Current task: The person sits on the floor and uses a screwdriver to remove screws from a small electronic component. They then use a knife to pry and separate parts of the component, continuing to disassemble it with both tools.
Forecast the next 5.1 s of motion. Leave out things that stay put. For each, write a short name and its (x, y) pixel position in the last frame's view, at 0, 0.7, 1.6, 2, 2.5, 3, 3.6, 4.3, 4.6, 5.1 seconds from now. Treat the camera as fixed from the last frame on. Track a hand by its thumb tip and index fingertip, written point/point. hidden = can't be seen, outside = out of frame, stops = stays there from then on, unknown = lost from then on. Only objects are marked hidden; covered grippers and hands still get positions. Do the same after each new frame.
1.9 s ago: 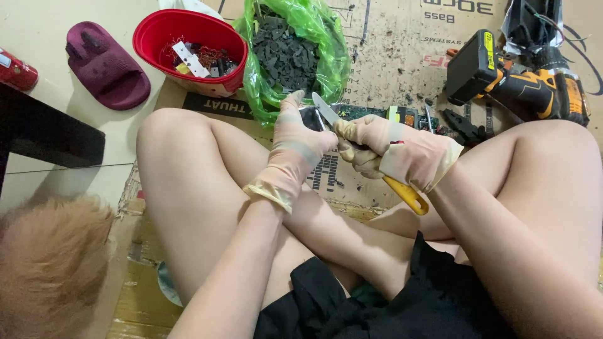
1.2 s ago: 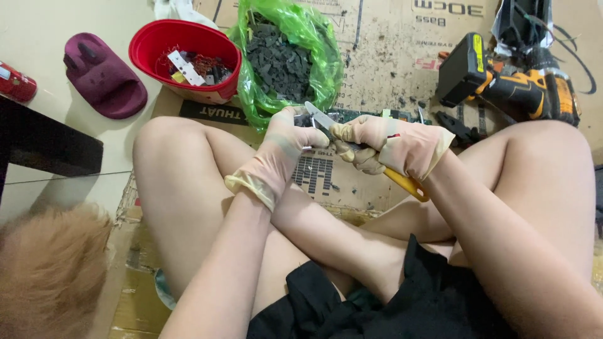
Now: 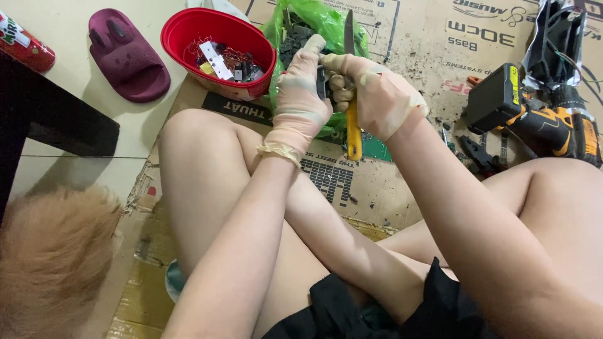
yellow-handled knife: (351, 85) (362, 92) (390, 116) (396, 153) (373, 154) (404, 127) (413, 119) (408, 119) (408, 116) (403, 122)
small silver and black electronic component: (321, 79) (266, 61) (348, 95) (312, 102) (331, 96) (348, 88) (365, 101) (368, 107) (374, 110) (370, 108)
left hand: (323, 97)/(322, 40) (285, 62)/(258, 50) (376, 96)/(357, 97) (328, 96)/(337, 99) (349, 91)/(362, 101) (368, 106)/(374, 96) (378, 119)/(382, 107) (373, 135)/(378, 126) (372, 137)/(376, 129) (375, 133)/(375, 124)
right hand: (332, 59)/(334, 70) (335, 78)/(331, 86) (372, 96)/(364, 103) (375, 135)/(374, 136) (376, 144)/(363, 161) (413, 110)/(389, 132) (420, 104)/(395, 121) (376, 126)/(386, 120) (380, 128)/(386, 127) (382, 120)/(385, 116)

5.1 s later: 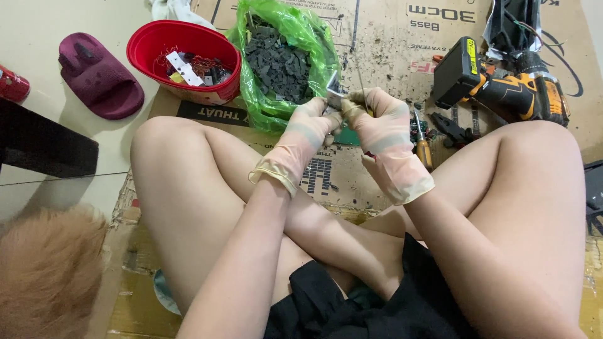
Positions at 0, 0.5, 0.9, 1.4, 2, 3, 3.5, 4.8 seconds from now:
yellow-handled knife: (366, 102) (389, 88) (338, 83) (348, 83) (358, 135) (354, 115) (333, 142) (337, 140)
small silver and black electronic component: (334, 92) (331, 92) (323, 98) (319, 80) (306, 76) (286, 95) (273, 92) (273, 96)
left hand: (344, 117)/(343, 108) (335, 107)/(337, 95) (325, 89)/(324, 80) (339, 93)/(334, 93) (327, 95)/(331, 85) (310, 105)/(299, 105) (285, 100)/(285, 96) (290, 91)/(285, 93)
right hand: (345, 102)/(348, 98) (363, 80)/(368, 87) (338, 92)/(339, 93) (339, 95)/(327, 82) (350, 136)/(362, 125) (351, 112)/(352, 98) (329, 133)/(339, 154) (326, 131)/(336, 149)

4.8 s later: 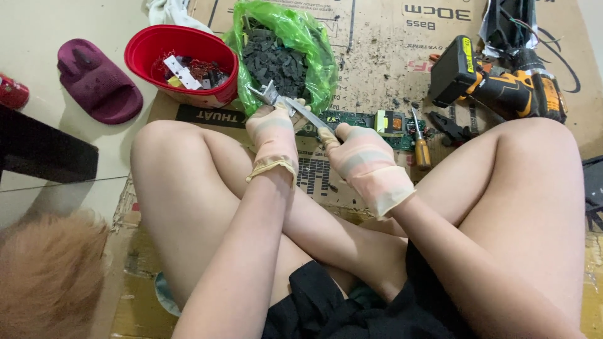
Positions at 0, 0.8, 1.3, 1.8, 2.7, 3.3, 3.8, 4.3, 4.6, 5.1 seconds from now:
yellow-handled knife: (334, 137) (340, 139) (342, 128) (336, 71) (314, 97) (330, 88) (346, 87) (346, 82) (347, 83) (365, 100)
small silver and black electronic component: (269, 95) (281, 86) (295, 84) (295, 93) (290, 92) (298, 93) (314, 101) (293, 98) (293, 95) (331, 100)
left hand: (287, 90)/(281, 92) (294, 94)/(294, 96) (316, 90)/(317, 88) (241, 64)/(242, 51) (288, 84)/(292, 81) (283, 86)/(292, 87) (325, 114)/(310, 102) (308, 125)/(293, 56) (315, 122)/(290, 47) (337, 145)/(315, 74)
right hand: (323, 129)/(333, 146) (327, 130)/(339, 154) (331, 89)/(319, 114) (317, 77)/(318, 89) (313, 106)/(309, 69) (316, 68)/(312, 92) (325, 70)/(330, 94) (328, 89)/(323, 97) (326, 94)/(319, 97) (351, 75)/(349, 93)

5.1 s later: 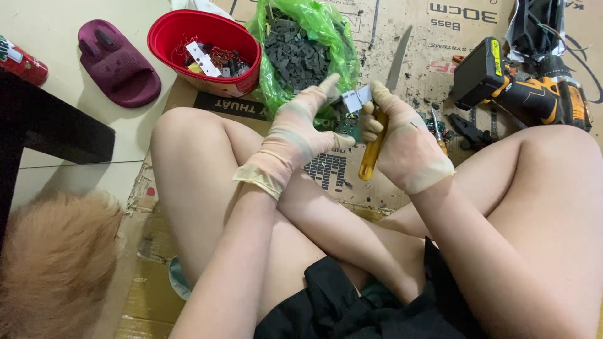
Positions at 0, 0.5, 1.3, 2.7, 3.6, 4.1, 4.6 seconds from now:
yellow-handled knife: (387, 102) (372, 127) (353, 140) (363, 122) stops
small silver and black electronic component: (352, 101) (338, 95) (319, 96) (349, 145) (337, 164) (342, 173) (323, 179)
small screwdriver with amber handle: (439, 138) (439, 138) (439, 138) (428, 150) (378, 158) (387, 174) (383, 185)
left hand: (355, 147)/(336, 73) (324, 102)/(327, 107) (338, 107)/(343, 114) (347, 152)/(347, 153) (333, 167)/(329, 168) (329, 163)/(327, 165) (311, 176)/(308, 187)
right hand: (375, 76)/(371, 95) (360, 103)/(362, 114) (344, 111)/(340, 123) (431, 145)/(439, 152) (374, 163)/(371, 158) (397, 174)/(391, 176) (388, 183)/(384, 181)

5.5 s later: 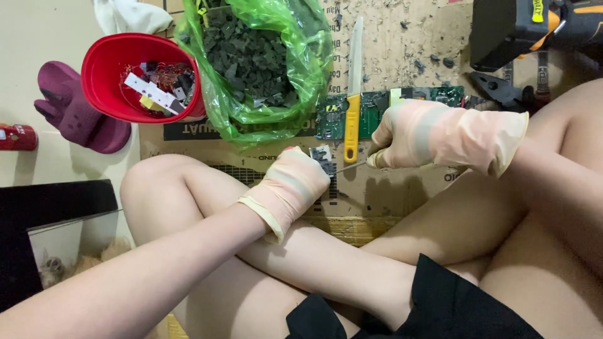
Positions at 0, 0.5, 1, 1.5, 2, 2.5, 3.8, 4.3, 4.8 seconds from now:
small silver and black electronic component: (323, 161) (322, 161) (320, 157) (317, 158) (320, 159) (319, 169) (317, 176) (317, 168) (321, 169)
small screwdriver with amber handle: (371, 160) (359, 160) (353, 176) (368, 157) (371, 163) (379, 159) (358, 181) (349, 193) (352, 191)
left hand: (305, 171)/(310, 183) (302, 172)/(310, 182) (308, 166)/(302, 171) (307, 183)/(292, 155) (311, 179)/(298, 152) (305, 189)/(305, 154) (306, 190)/(321, 161) (302, 183)/(314, 155) (305, 186)/(315, 159)
right hand: (383, 161)/(374, 160) (360, 162)/(365, 165) (350, 173)/(364, 183) (370, 157)/(376, 145) (384, 173)/(374, 161) (392, 171)/(390, 165) (363, 183)/(365, 175) (346, 201)/(346, 196) (344, 199)/(347, 193)

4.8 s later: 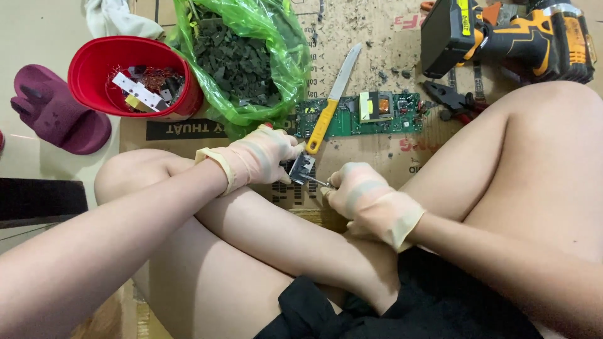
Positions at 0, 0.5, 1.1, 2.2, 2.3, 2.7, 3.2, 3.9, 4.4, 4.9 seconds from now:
small silver and black electronic component: (302, 168) (305, 166) (293, 153) (296, 153) (297, 154) (297, 153) (298, 151) (299, 152) (297, 150) (288, 149)
small screwdriver with amber handle: (331, 186) (321, 193) (331, 159) (319, 170) (320, 171) (320, 172) (324, 170) (319, 170) (316, 168) (318, 158)
left hand: (288, 183)/(297, 159) (292, 181)/(298, 155) (285, 174)/(281, 141) (289, 168)/(286, 139) (288, 167)/(288, 140) (289, 167)/(290, 139) (289, 163)/(291, 134) (286, 163)/(291, 136) (286, 161)/(289, 138) (290, 160)/(282, 131)
right hand: (324, 192)/(327, 188) (314, 193)/(319, 198) (333, 161)/(343, 160) (323, 194)/(339, 186) (317, 174)/(338, 183) (338, 189)/(339, 171) (334, 189)/(343, 171) (313, 172)/(335, 183) (335, 187)/(328, 186) (310, 162)/(334, 165)

